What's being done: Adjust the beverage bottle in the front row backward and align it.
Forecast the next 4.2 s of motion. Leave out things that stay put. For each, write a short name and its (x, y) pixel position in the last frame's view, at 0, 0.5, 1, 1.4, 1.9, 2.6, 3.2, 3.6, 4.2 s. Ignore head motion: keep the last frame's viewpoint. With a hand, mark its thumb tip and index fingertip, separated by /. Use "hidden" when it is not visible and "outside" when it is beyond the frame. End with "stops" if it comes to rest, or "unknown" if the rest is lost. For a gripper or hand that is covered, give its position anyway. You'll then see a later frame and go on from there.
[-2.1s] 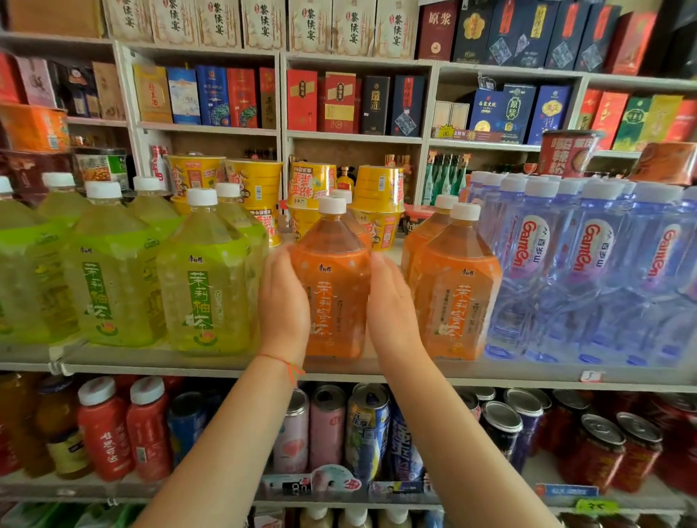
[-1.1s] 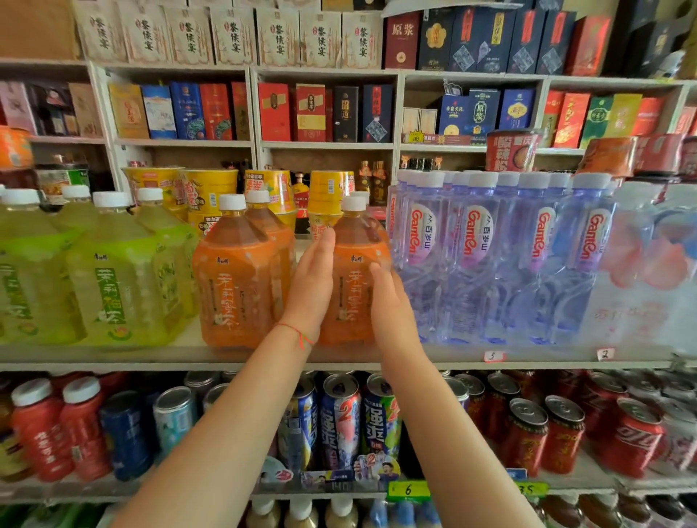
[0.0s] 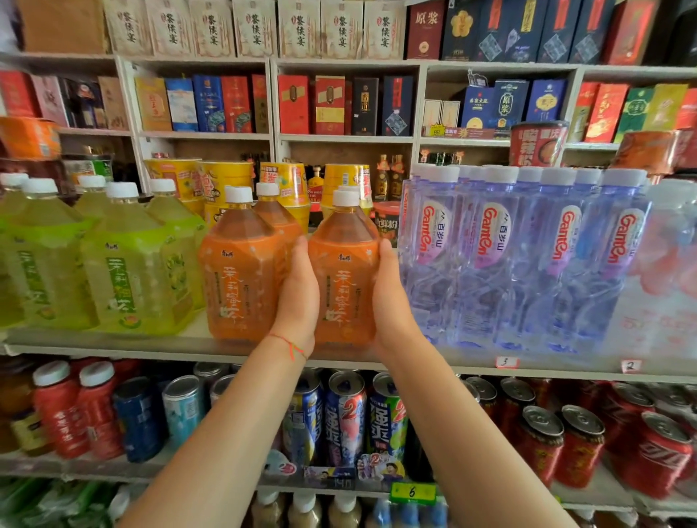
orange tea bottle: (243, 271) (243, 271) (240, 267) (255, 269) (267, 269) stops
light green tea bottle: (133, 267) (133, 267) (133, 267) (133, 267) (133, 267) (144, 265) (161, 271) (165, 268) (193, 271)
left hand: (300, 233)/(330, 245) (309, 240)/(336, 238) (213, 224)/(246, 229) (232, 232)/(258, 231) (239, 234)/(268, 234) (83, 236)/(130, 237) (124, 232)/(153, 237) (162, 234)/(184, 227) (175, 241)/(204, 243)
right hand: (377, 235)/(347, 254) (377, 244)/(380, 229) (204, 253)/(220, 209) (215, 251)/(242, 214) (232, 254)/(255, 216) (91, 250)/(184, 224) (112, 233)/(183, 229) (104, 235)/(135, 194) (147, 240)/(179, 202)

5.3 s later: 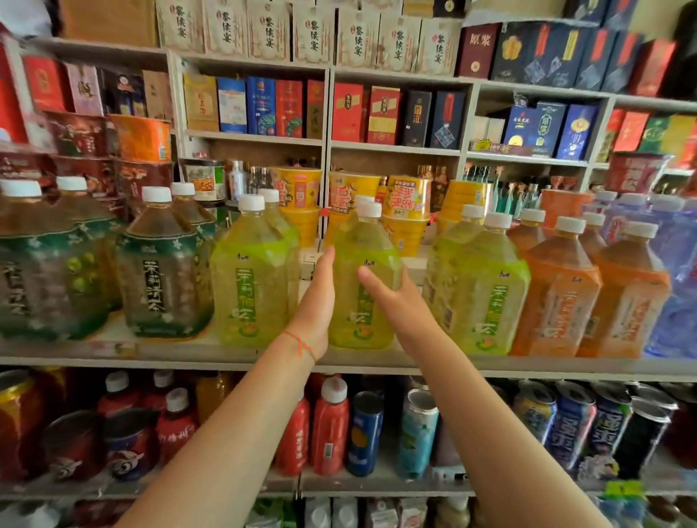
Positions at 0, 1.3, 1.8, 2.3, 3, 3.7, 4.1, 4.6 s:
light green tea bottle: (365, 281) (413, 284) (411, 285) (424, 288) stops
light green tea bottle: (252, 278) (252, 278) (252, 278) (265, 277) (305, 282) (334, 281) (340, 282) (345, 281)
right hand: (350, 264)/(375, 250) (385, 255)/(405, 234) (386, 259)/(406, 228) (256, 292)/(308, 244) (271, 260)/(307, 247) (297, 254)/(322, 232) (308, 257)/(331, 223) (361, 270)/(380, 228)

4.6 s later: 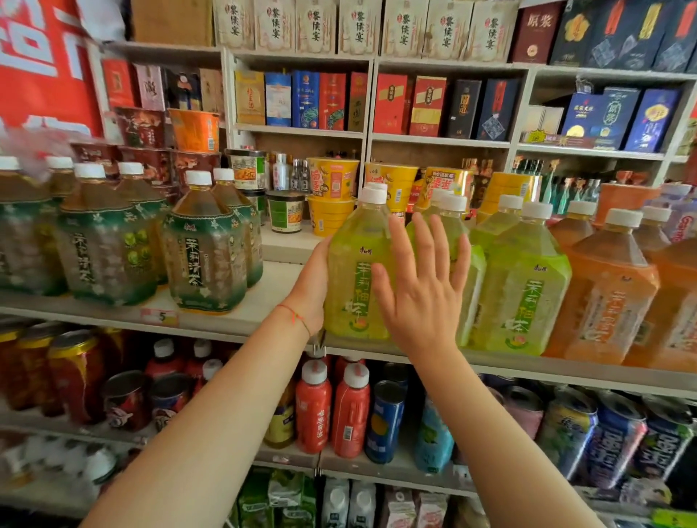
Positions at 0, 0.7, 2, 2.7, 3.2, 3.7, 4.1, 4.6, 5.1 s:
dark green tea bottle: (204, 248) (210, 249) (272, 260) (301, 261) stops
dark green tea bottle: (103, 242) (103, 242) (103, 242) (103, 242) (117, 243) (163, 246) (206, 253) (228, 254) (236, 255)
left hand: (341, 227)/(371, 243) (154, 202)/(194, 226) (250, 220)/(282, 226) (119, 233)/(118, 212) (48, 196)/(105, 215) (117, 216)/(160, 225) (164, 222)/(203, 235) (201, 223)/(233, 233) (76, 220)/(86, 211)
right hand: (379, 257)/(401, 215) (177, 239)/(236, 223) (228, 227)/(260, 203) (191, 251)/(197, 215) (70, 239)/(138, 216) (116, 228)/(180, 217) (171, 226)/(235, 209) (181, 220)/(211, 200) (86, 233)/(94, 210)

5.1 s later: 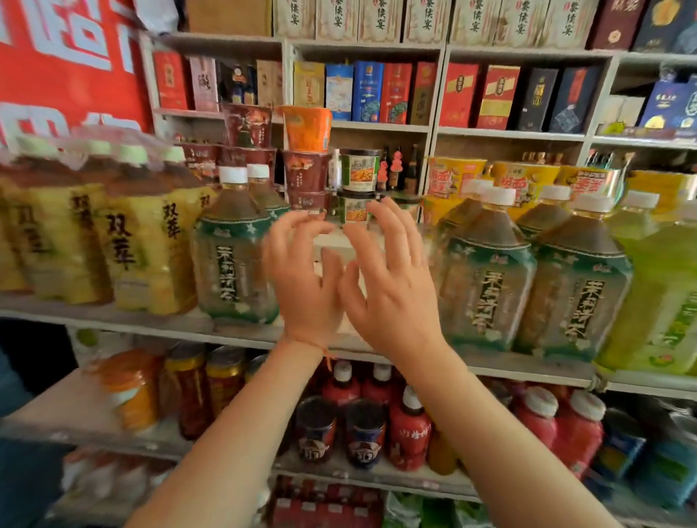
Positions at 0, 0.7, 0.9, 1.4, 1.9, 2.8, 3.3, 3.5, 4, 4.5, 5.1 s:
dark green tea bottle: (235, 253) (239, 252) (254, 254) (351, 266) (382, 265) (402, 269) stops
yellow-label tea bottle: (144, 237) (144, 237) (144, 237) (144, 237) (144, 237) (144, 237) (150, 237) (163, 237) (253, 246) (317, 251) (336, 257)
left hand: (325, 241)/(330, 230) (199, 206)/(232, 216) (212, 208)/(250, 220) (314, 222)/(358, 235) (357, 227)/(386, 227) (124, 217)/(98, 185) (96, 199)/(148, 213) (106, 201)/(157, 216) (199, 214)/(254, 230) (282, 218)/(317, 221) (156, 231)/(172, 220)
right hand: (354, 258)/(354, 230) (207, 227)/(256, 214) (221, 224)/(275, 215) (346, 232)/(381, 217) (358, 246)/(375, 209) (207, 257)/(225, 225) (107, 233)/(168, 210) (118, 233)/(183, 211) (212, 241)/(268, 222) (287, 239)/(305, 191) (185, 263)/(196, 230)

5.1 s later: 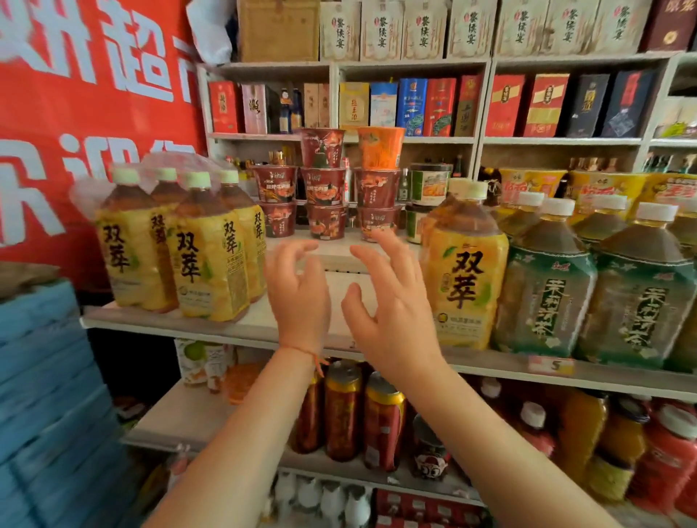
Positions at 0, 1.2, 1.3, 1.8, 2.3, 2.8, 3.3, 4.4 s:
yellow-label tea bottle: (207, 253) (245, 254) (266, 256) (370, 262) (384, 264) stops
yellow-label tea bottle: (134, 245) (134, 245) (134, 245) (134, 245) (134, 245) (134, 245) (142, 243) (304, 259)
left hand: (311, 253)/(322, 243) (207, 225)/(251, 239) (227, 227)/(276, 244) (344, 231)/(379, 233) (359, 234)/(384, 241) (73, 205)/(71, 187) (120, 220)/(171, 240) (271, 231)/(316, 249)
right hand: (355, 283)/(355, 252) (216, 246)/(266, 226) (238, 249)/(286, 228) (349, 255)/(362, 209) (358, 258)/(368, 217) (137, 263)/(178, 232) (93, 237)/(163, 214) (328, 263)/(333, 222)

